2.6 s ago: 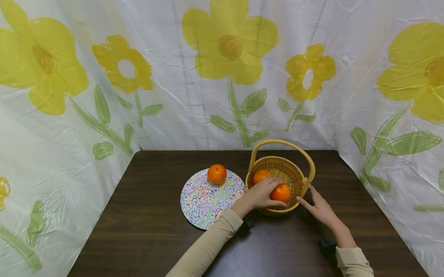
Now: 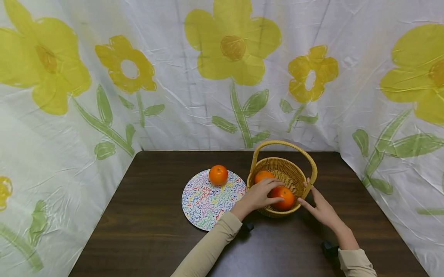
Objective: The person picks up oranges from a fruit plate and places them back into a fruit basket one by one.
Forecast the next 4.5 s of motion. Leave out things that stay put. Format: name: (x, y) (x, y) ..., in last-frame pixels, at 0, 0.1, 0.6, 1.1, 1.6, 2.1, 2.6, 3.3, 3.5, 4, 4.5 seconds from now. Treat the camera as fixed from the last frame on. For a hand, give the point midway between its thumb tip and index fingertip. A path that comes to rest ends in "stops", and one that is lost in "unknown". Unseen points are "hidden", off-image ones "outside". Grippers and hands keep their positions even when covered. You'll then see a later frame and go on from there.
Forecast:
left hand: (281, 193) (280, 193) (277, 193) (273, 193) (269, 193) (264, 191) (258, 189) (249, 186) (248, 186) (243, 185) (237, 180)

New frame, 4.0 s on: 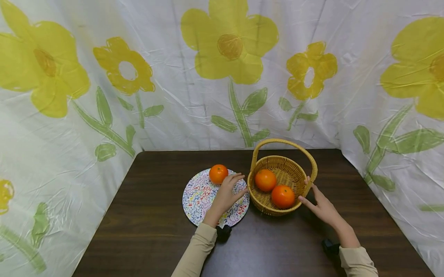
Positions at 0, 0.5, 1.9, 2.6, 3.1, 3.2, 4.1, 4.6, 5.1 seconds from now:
left hand: (243, 184) (237, 179) (221, 171) (220, 171) (219, 171) (220, 172) (223, 172) (224, 172) (227, 174)

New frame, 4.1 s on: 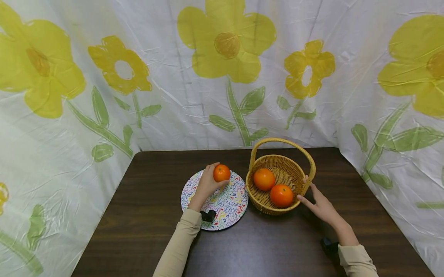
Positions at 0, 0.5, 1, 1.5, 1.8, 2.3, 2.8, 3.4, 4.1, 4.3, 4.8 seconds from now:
orange: (221, 174) (223, 174) (226, 175) (229, 176) (232, 175) (237, 177) (243, 178) (250, 181) (258, 185) (259, 186) (261, 188)
left hand: (221, 172) (223, 172) (226, 173) (230, 174) (232, 174) (238, 175) (245, 177) (252, 180) (259, 185) (261, 186) (263, 187)

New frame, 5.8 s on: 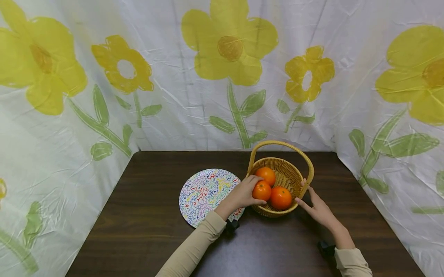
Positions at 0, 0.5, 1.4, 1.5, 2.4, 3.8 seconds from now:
left hand: (262, 192) (262, 192) (262, 192) (261, 191) (259, 192) (248, 195)
right hand: (298, 190) (298, 191) (298, 191) (298, 191) (300, 195) (295, 201)

